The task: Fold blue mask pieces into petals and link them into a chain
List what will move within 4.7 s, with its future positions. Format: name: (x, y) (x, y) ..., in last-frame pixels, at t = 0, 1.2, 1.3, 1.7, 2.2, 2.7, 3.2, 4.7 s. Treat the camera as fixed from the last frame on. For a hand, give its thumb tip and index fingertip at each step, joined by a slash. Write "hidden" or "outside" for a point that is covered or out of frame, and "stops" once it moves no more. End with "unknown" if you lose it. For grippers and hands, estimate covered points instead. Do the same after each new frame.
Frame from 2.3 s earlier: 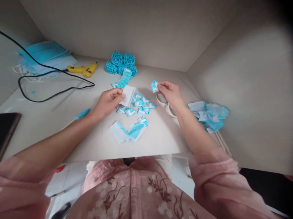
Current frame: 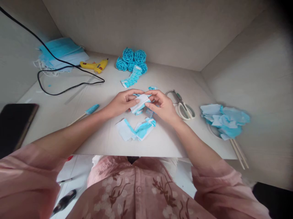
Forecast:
blue and white mask piece: (140, 103) (142, 95) (142, 96) (147, 109) (139, 96) (141, 95) (142, 95) (143, 105)
left hand: (142, 101)/(144, 94) (145, 100)/(140, 107) (145, 100)/(140, 107) (148, 113)/(139, 116) (141, 98)/(137, 105) (145, 99)/(139, 108) (146, 102)/(139, 109) (146, 101)/(140, 109)
right hand: (145, 104)/(144, 94) (144, 103)/(144, 91) (145, 102)/(144, 92) (144, 101)/(145, 104) (149, 103)/(147, 87) (144, 105)/(144, 106) (146, 100)/(146, 92) (147, 102)/(145, 102)

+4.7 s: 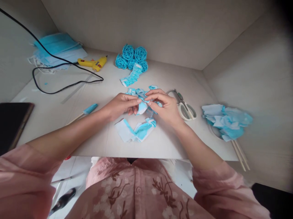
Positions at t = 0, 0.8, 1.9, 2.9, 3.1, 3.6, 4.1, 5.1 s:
blue and white mask piece: (143, 105) (143, 101) (141, 99) (143, 101) (143, 98) (142, 97) (143, 97) (143, 106)
left hand: (146, 101)/(140, 109) (142, 100)/(141, 104) (141, 97)/(136, 103) (144, 100)/(137, 104) (144, 100)/(137, 105) (144, 100)/(137, 105) (146, 104)/(139, 107) (145, 108)/(139, 110)
right hand: (147, 101)/(145, 101) (143, 104)/(145, 106) (144, 104)/(140, 99) (142, 105)/(140, 102) (142, 105)/(142, 105) (143, 102)/(146, 103) (143, 102)/(142, 99) (146, 102)/(143, 104)

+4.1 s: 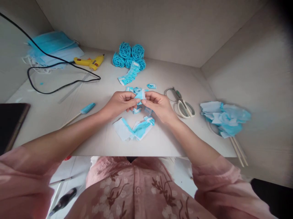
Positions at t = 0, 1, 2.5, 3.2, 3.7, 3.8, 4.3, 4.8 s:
blue and white mask piece: (141, 96) (141, 105) (139, 99) stops

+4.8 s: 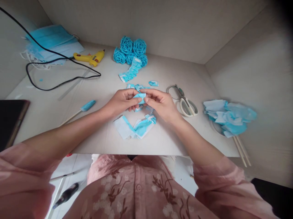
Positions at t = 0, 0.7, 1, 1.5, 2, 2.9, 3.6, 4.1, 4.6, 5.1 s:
right hand: (143, 99)/(140, 92) (190, 83)/(188, 83) (180, 88)/(178, 88) (183, 87)/(181, 87) (154, 101)/(147, 99) (147, 104)/(138, 102) (147, 97)/(141, 85) (157, 92)/(152, 80) (178, 86)/(177, 86) (180, 85)/(177, 86)

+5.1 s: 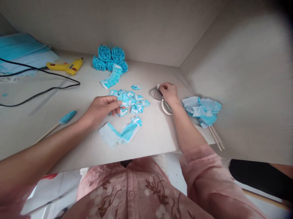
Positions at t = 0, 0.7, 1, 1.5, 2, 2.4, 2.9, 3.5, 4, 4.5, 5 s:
blue and white mask piece: (123, 100) (123, 101) (122, 103) (122, 105) (120, 106) (120, 106) (119, 106) (120, 100) (125, 101) (125, 103) (122, 99)
small white piece of tape: (158, 86) (153, 81) (133, 98) hidden hidden hidden hidden hidden hidden hidden hidden
left hand: (123, 103)/(120, 110) (124, 103)/(121, 109) (126, 105)/(123, 111) (128, 108)/(124, 113) (127, 107)/(123, 111) (125, 108)/(123, 113) (125, 106)/(122, 110) (125, 102)/(122, 107) (128, 107)/(122, 109) (127, 105)/(123, 108) (123, 101)/(120, 104)
right hand: (161, 87)/(158, 88) (156, 82)/(153, 84) (135, 101)/(132, 101) (133, 104)/(128, 105) (133, 103)/(129, 103) (133, 103)/(129, 103) (132, 105)/(126, 105) (135, 99)/(128, 87) (127, 105)/(125, 91) (131, 100)/(128, 89) (136, 93)/(131, 87)

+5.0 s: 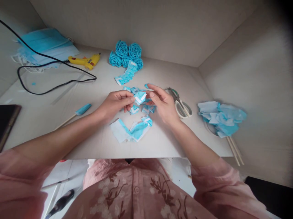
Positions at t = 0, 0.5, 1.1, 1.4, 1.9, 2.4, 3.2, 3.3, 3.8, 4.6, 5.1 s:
blue and white mask piece: (140, 97) (140, 100) (137, 102) (138, 102) (138, 104) (139, 100) (161, 84) (161, 85) (154, 93) stops
white-handled scissors: (181, 105) (181, 105) (181, 105) (181, 105) (181, 105) (181, 105) (181, 105) (181, 105) (181, 105) (204, 93) (179, 89)
left hand: (137, 99)/(134, 102) (141, 101)/(137, 101) (140, 103)/(135, 103) (140, 104)/(136, 104) (140, 103)/(136, 103) (139, 99)/(136, 98) (125, 87)/(126, 90) (124, 85)/(125, 89) (121, 82)/(125, 88) (126, 89)/(129, 93) (138, 112)/(140, 113)
right hand: (151, 92)/(146, 86) (139, 105)/(139, 89) (142, 103)/(138, 102) (141, 103)/(139, 103) (145, 101)/(140, 95) (140, 104)/(138, 88) (164, 85)/(160, 80) (165, 88)/(160, 82) (188, 89)/(184, 84) (192, 98)/(196, 87) (181, 95)/(178, 88)

